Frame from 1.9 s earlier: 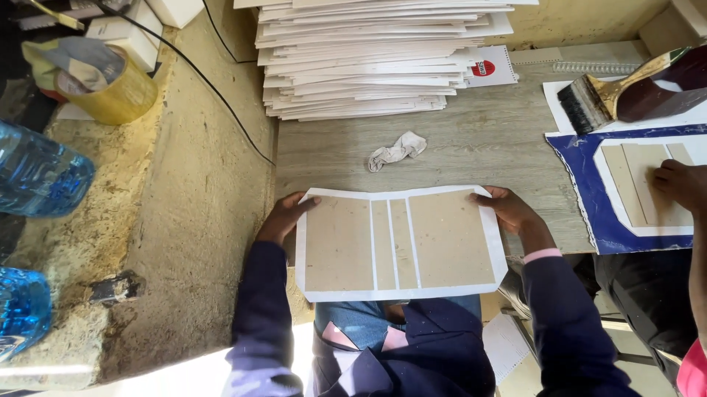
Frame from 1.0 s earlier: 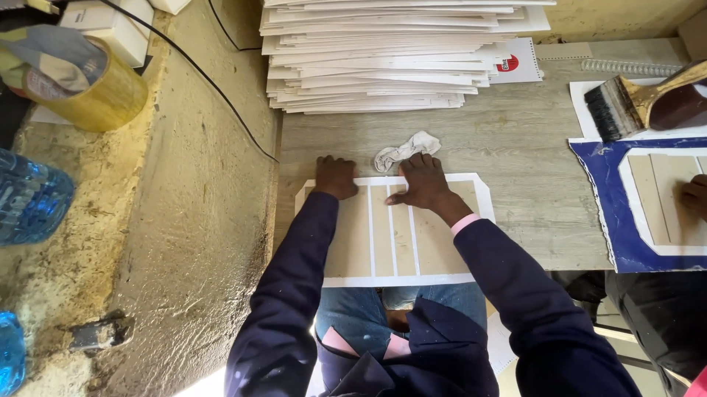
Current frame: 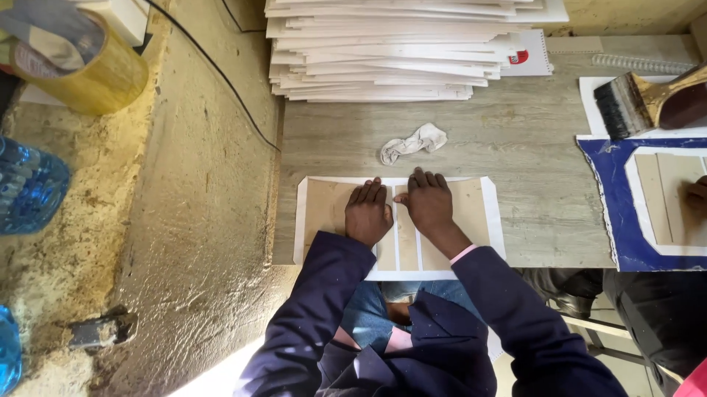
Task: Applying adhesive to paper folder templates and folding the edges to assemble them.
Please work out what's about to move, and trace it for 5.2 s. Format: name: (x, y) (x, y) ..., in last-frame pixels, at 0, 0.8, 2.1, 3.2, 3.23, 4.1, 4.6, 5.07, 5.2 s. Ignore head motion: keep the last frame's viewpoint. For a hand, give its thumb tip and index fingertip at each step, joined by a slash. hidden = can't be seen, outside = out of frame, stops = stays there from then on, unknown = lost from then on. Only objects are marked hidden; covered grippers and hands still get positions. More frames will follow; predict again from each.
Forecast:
white paper folder cover with cardboard panels: (399, 228) (395, 226) (398, 229) (399, 224) (398, 222) (393, 222) (379, 226) (395, 241) (394, 248)
crumpled white cloth: (413, 142) (413, 142) (471, 173) (330, 171) (326, 171) (369, 159) (347, 150) stops
left hand: (383, 203)/(385, 187) (362, 201)/(360, 179) (346, 196)/(338, 179) (366, 215)/(358, 214) (366, 217)/(360, 217) (347, 276)/(330, 269) (336, 238)/(319, 233) (385, 211)/(363, 187) (377, 235)/(355, 183)
right hand: (398, 196)/(411, 178) (404, 195)/(423, 179) (473, 180)/(473, 174) (313, 185)/(312, 184) (311, 185)/(309, 182) (367, 168)/(376, 175) (334, 173)/(326, 129) (388, 202)/(401, 203) (420, 191)/(423, 196)

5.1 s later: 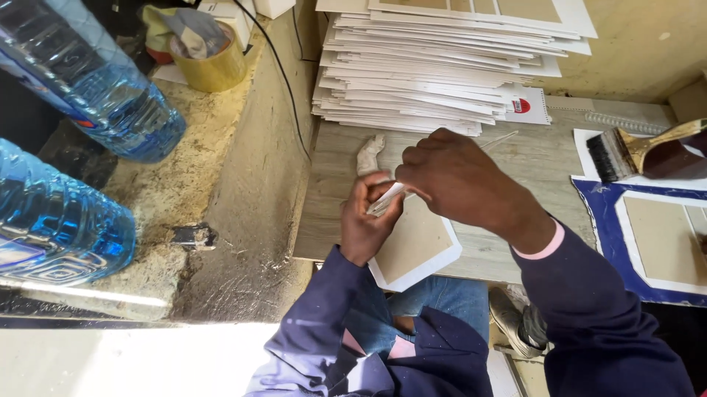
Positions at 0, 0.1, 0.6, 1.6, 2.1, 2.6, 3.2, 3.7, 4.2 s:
white paper folder cover with cardboard panels: (409, 221) (408, 224) (448, 206) (405, 222) (405, 227) stops
crumpled white cloth: (370, 154) (370, 154) (370, 154) (394, 144) stops
left hand: (402, 198)/(387, 174) (393, 220)/(380, 174) (358, 225)/(351, 219) (395, 168)/(378, 132) (398, 192)/(398, 193) (403, 202)/(402, 186) (382, 198)/(373, 183) (401, 202)/(400, 181) (416, 208)/(415, 195)
right hand: (406, 185)/(417, 187) (434, 171)/(436, 176) (531, 137)/(538, 126) (404, 201)/(414, 184) (408, 201)/(414, 185) (409, 202)/(413, 199) (406, 201)/(424, 197) (424, 205)/(444, 195) (432, 207)/(462, 189)

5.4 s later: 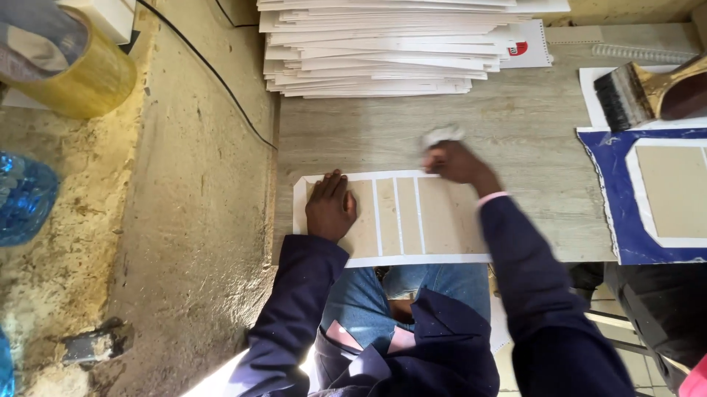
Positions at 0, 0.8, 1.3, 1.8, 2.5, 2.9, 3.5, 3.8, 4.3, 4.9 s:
white paper folder cover with cardboard panels: (395, 217) (394, 218) (397, 217) (401, 235) (403, 258) (405, 254) (407, 254) (408, 256) (409, 259) (402, 247)
crumpled white cloth: (442, 138) (423, 144) (315, 146) (354, 117) stops
left hand: (349, 192)/(346, 177) (347, 191)/(345, 179) (361, 206)/(358, 207) (344, 283)/(334, 269) (342, 180)/(341, 171) (347, 166)/(347, 158) (354, 168)/(354, 162) (352, 172)/(359, 163) (354, 180)/(356, 176) (346, 164)/(347, 163)
right hand: (425, 174)/(428, 169) (405, 175)/(408, 171) (307, 184)/(308, 182) (407, 180)/(414, 184) (434, 155)/(427, 161) (446, 154)/(444, 150) (453, 157)/(449, 160) (455, 156)/(449, 158) (458, 163)/(448, 167) (364, 181)/(374, 145)

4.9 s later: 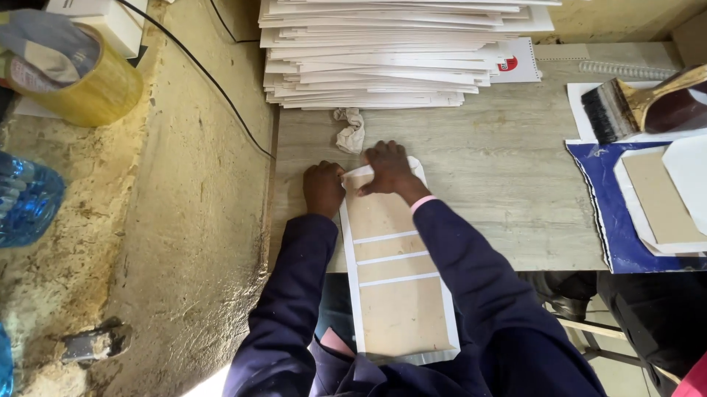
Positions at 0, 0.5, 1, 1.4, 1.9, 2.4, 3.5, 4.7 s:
white paper folder cover with cardboard panels: (394, 259) (393, 263) (395, 263) (390, 263) (396, 262) (404, 281) (377, 253) (377, 253)
crumpled white cloth: (350, 130) (350, 130) (350, 130) (342, 130) (437, 118) stops
left hand: (340, 177)/(341, 176) (359, 195)/(357, 179) (356, 198)/(357, 187) (357, 196)/(356, 187) (349, 195)/(353, 191) (322, 197)/(331, 189) (312, 177)/(320, 171) (317, 184)/(318, 173)
right hand: (358, 194)/(368, 159) (366, 193)/(366, 184) (367, 196)/(402, 175) (339, 157)/(332, 149) (409, 154)/(403, 144) (363, 326)/(364, 319) (418, 162)/(415, 158) (421, 162)/(416, 164)

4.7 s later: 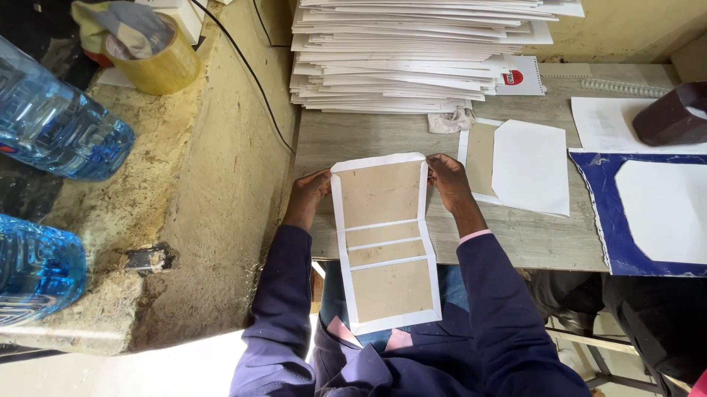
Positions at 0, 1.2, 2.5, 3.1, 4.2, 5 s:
white paper folder cover with cardboard panels: (384, 243) (384, 245) (390, 244) (391, 244) (353, 181) (376, 182)
crumpled white cloth: (450, 120) (450, 120) (394, 159) (401, 161) (438, 193) (475, 178)
left hand: (333, 174)/(334, 166) (361, 185)/(359, 170) (354, 188)/(360, 179) (355, 191)/(358, 189) (357, 192)/(346, 138) (347, 197)/(340, 180)
right hand: (429, 160)/(424, 162) (364, 189)/(365, 185) (365, 184)/(362, 179) (372, 176)/(368, 176) (434, 199)/(435, 192) (498, 174)/(498, 168)

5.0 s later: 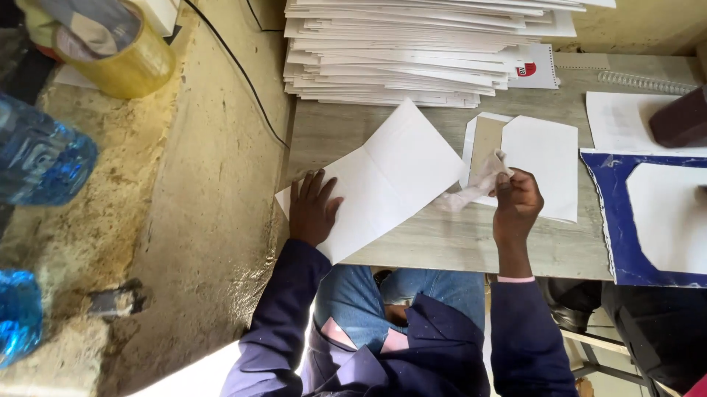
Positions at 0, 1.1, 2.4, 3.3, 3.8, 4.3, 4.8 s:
crumpled white cloth: (479, 183) (387, 202) (419, 123) (411, 127) (414, 128) (395, 175) (390, 197)
right hand: (503, 178)/(503, 172) (395, 214)/(397, 217) (422, 125)/(425, 128) (415, 132)/(419, 132) (418, 128)/(425, 130) (401, 191)/(397, 187) (390, 207)/(395, 211)

